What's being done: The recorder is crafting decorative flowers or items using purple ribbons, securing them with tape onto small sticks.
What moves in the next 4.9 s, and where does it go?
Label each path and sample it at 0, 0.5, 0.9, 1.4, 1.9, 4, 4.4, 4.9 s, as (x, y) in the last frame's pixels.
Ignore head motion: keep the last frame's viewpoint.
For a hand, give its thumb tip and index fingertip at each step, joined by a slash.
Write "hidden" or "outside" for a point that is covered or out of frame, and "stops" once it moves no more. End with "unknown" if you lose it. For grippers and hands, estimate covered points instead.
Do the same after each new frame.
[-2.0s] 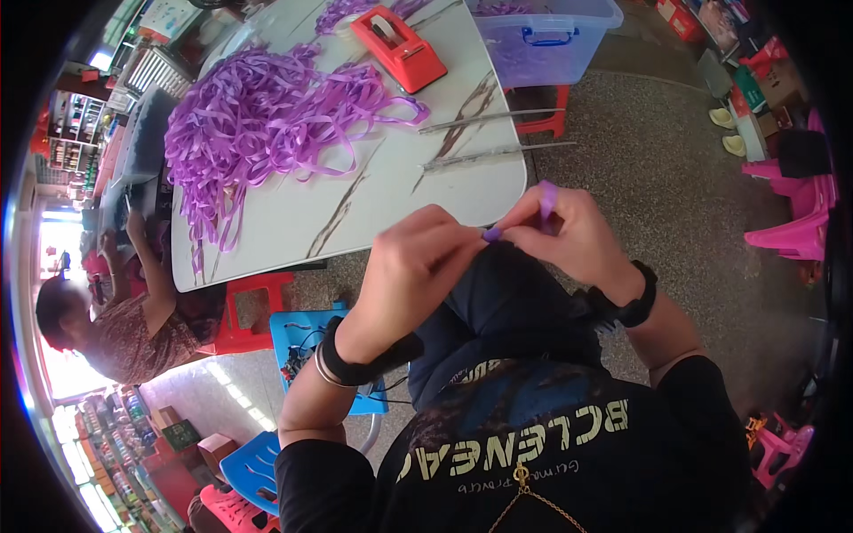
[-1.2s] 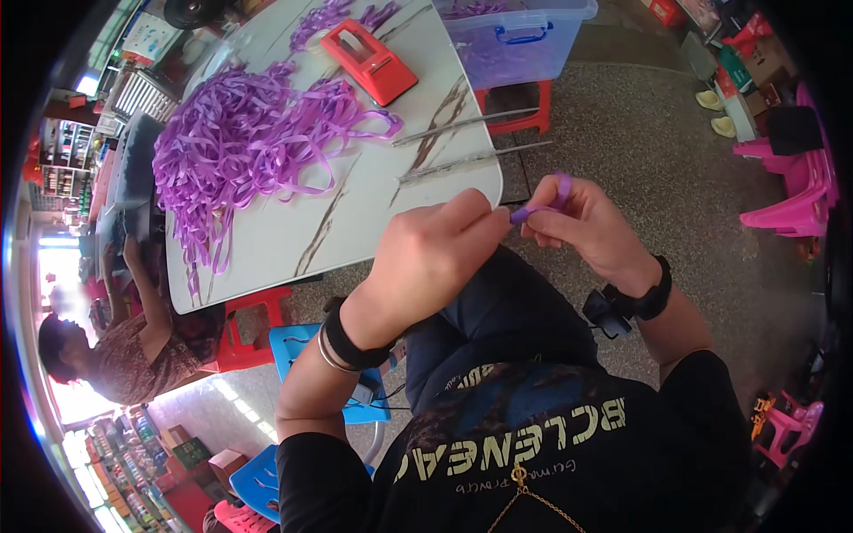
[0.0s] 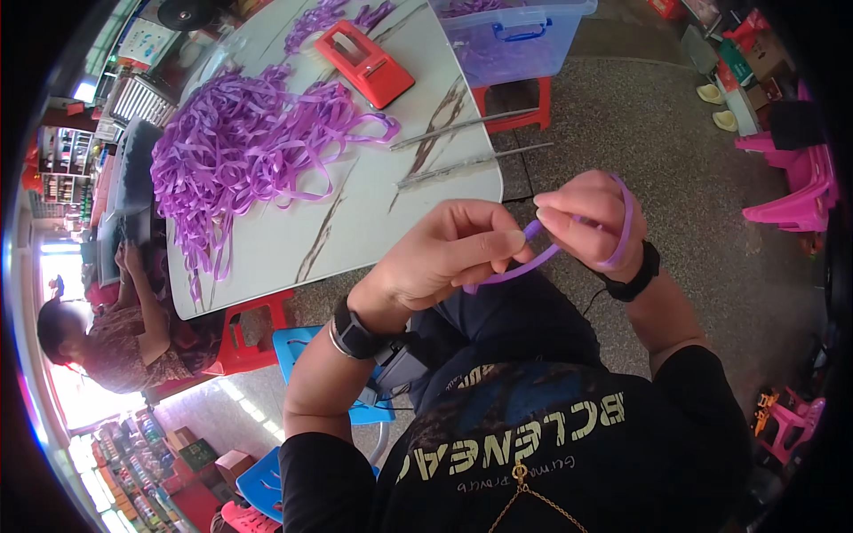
purple ribbon: (540, 240) (529, 207) (533, 199) (546, 204) (529, 214) (561, 193) (570, 127) (518, 144)
left hand: (513, 233)/(516, 251) (480, 239)/(492, 223) (508, 232)/(504, 247) (495, 239)/(491, 244) (480, 249)/(483, 242) (542, 174)/(548, 175) (500, 106)/(499, 103) (506, 114)/(499, 111)
right hand: (547, 216)/(544, 215) (539, 202)/(523, 203) (532, 220)/(535, 210) (543, 257)/(548, 136) (517, 242)/(508, 215) (590, 182)/(590, 195) (573, 120)/(568, 126) (523, 141)/(517, 140)

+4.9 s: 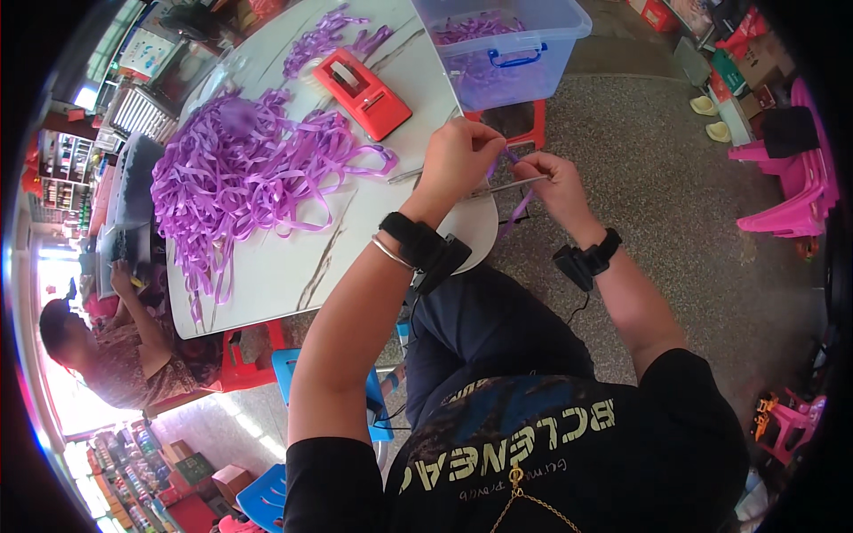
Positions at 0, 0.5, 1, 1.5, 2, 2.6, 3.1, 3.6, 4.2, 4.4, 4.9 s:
purple ribbon: (513, 173) (516, 190) (538, 259) (542, 260) (574, 214) (490, 115) (519, 196) (516, 172) (515, 171) (515, 174) (515, 166)
left hand: (501, 144)/(495, 140) (505, 144)/(495, 141) (499, 137)/(489, 132) (500, 135)/(488, 130) (502, 139)/(493, 140) (492, 134)/(485, 135) (506, 151)/(500, 146) (496, 141)/(491, 142) (505, 144)/(498, 141) (509, 152)/(502, 149) (499, 168)/(499, 155)
right hand: (518, 170)/(512, 168) (533, 237)/(530, 238) (550, 374)/(558, 369) (561, 387)/(560, 383) (651, 337)/(619, 273) (459, 39)/(449, 52) (537, 246)/(528, 251) (553, 166)/(532, 167) (511, 145)/(502, 155) (522, 182)/(513, 184) (524, 188)/(522, 187)

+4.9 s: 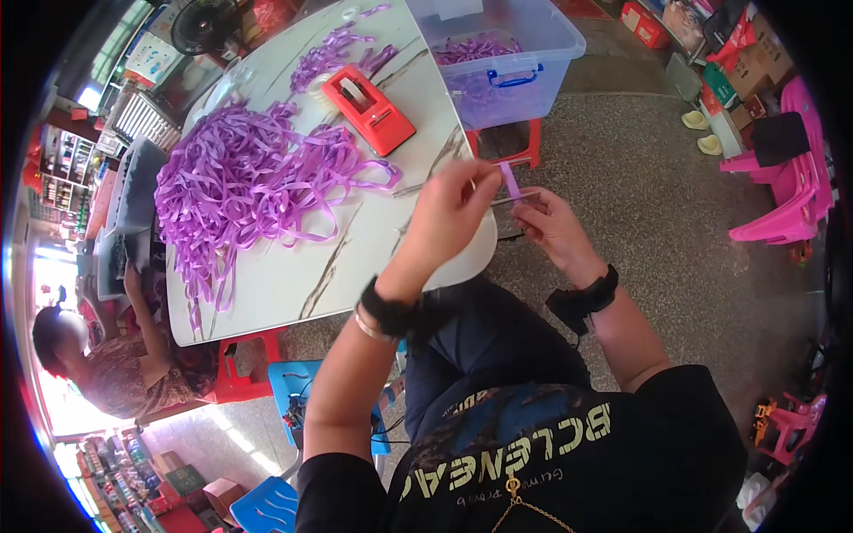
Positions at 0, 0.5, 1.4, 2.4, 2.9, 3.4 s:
purple ribbon: (510, 183) (509, 183) (506, 184) (512, 198) (508, 191) (517, 199)
left hand: (497, 184)/(496, 172) (509, 218)/(520, 210) (509, 222)/(512, 215) (511, 227)/(517, 210) stops
right hand: (519, 203)/(517, 203) (518, 205)/(518, 217) (368, 107)/(380, 112) (405, 121)/(414, 117) (483, 165)/(497, 166) (517, 182)/(528, 173)

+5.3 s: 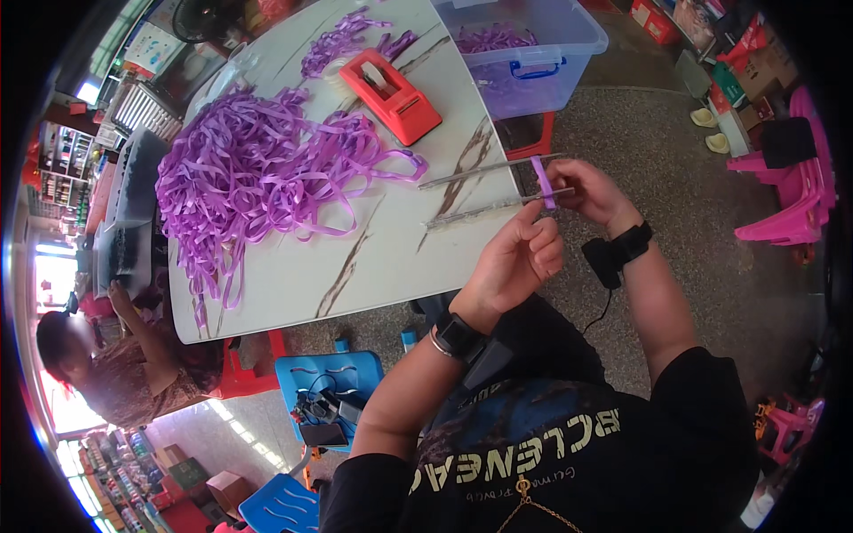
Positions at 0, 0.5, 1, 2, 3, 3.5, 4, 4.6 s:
purple ribbon: (542, 183) (543, 183) (543, 183) (545, 181) (555, 178) (582, 119) hidden hidden
purple ribbon: hidden hidden hidden hidden hidden (336, 231) (336, 231) (312, 224)
left hand: (540, 227)/(549, 210) (541, 227)/(549, 210) (541, 228)/(549, 213) (541, 227)/(553, 205) (430, 241)/(456, 215) (291, 251)/(306, 224) (290, 250)/(302, 233) (288, 250)/(297, 251)
right hand: (558, 162)/(555, 175) (544, 174)/(535, 182) (539, 173)/(538, 188) (543, 173)/(534, 188) (550, 149)/(543, 165) (562, 105)/(563, 119) (332, 138)/(337, 136) (334, 237)/(340, 225)

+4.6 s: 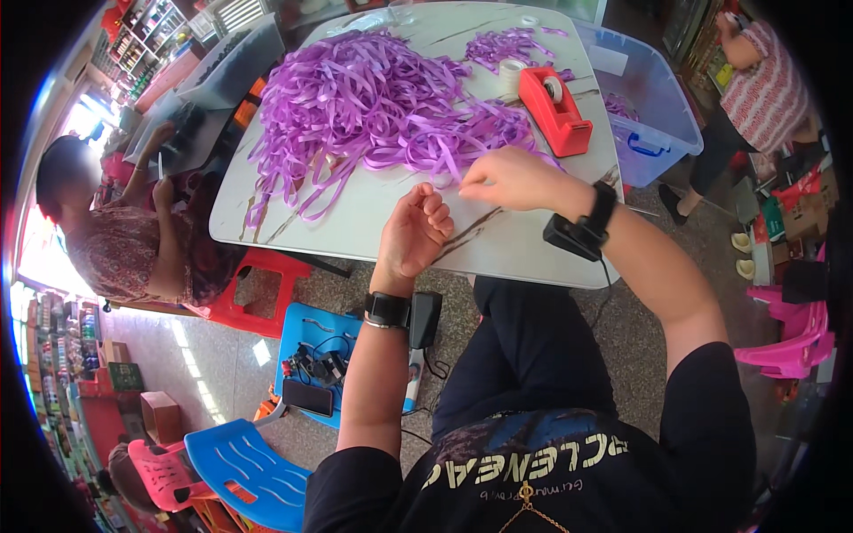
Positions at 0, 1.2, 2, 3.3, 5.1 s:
purple ribbon: (454, 176) (580, 282) (652, 317) (630, 278) (641, 287)
left hand: (415, 188)/(426, 193) (531, 281)/(539, 271) (646, 308)/(652, 289) (642, 247)/(643, 263) (560, 308)/(556, 309)
right hand: (470, 197)/(472, 190) (641, 300)/(627, 300) (654, 319)/(658, 305) (614, 327)/(607, 327) (662, 286)/(697, 248)

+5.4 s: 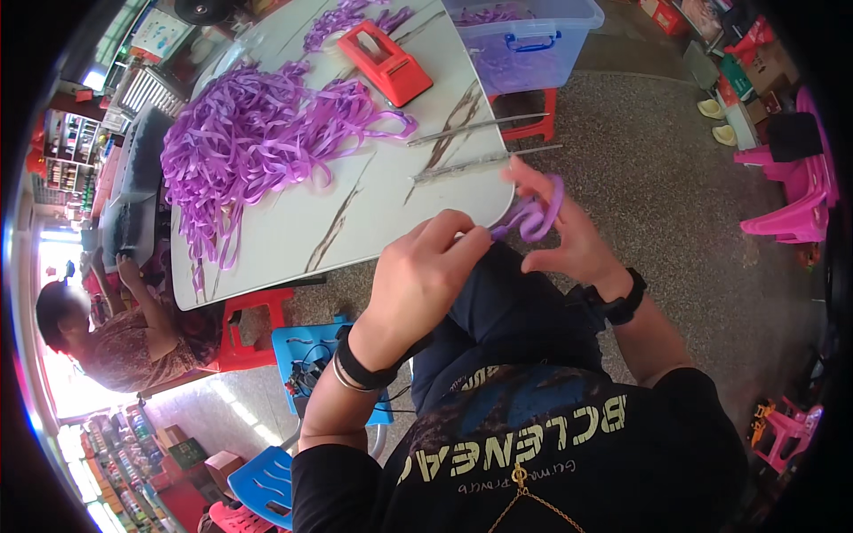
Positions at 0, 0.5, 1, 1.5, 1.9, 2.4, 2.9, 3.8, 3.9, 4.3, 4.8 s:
purple ribbon: (530, 217) (540, 205) (549, 239) (554, 219) (560, 185) (527, 141) (530, 158) (552, 231) (553, 231) (558, 234) (555, 88)
left hand: (468, 254)/(479, 242) (504, 237)/(504, 249) (516, 245)/(527, 237) (537, 213)/(539, 224) (522, 138)/(524, 138) (509, 114)/(509, 108) (523, 117)/(509, 117) (514, 113)/(505, 111) (515, 113)/(505, 111) (517, 113)/(508, 111) (520, 120)/(512, 119)
right hand: (520, 266)/(533, 155) (534, 233)/(533, 225) (583, 270)/(583, 259) (565, 206)/(571, 206) (584, 159)/(587, 165) (534, 139)/(531, 138) (546, 195)/(542, 198) (574, 362)/(579, 356) (575, 362)/(578, 356) (583, 368)/(580, 359) (622, 11)/(558, 13)

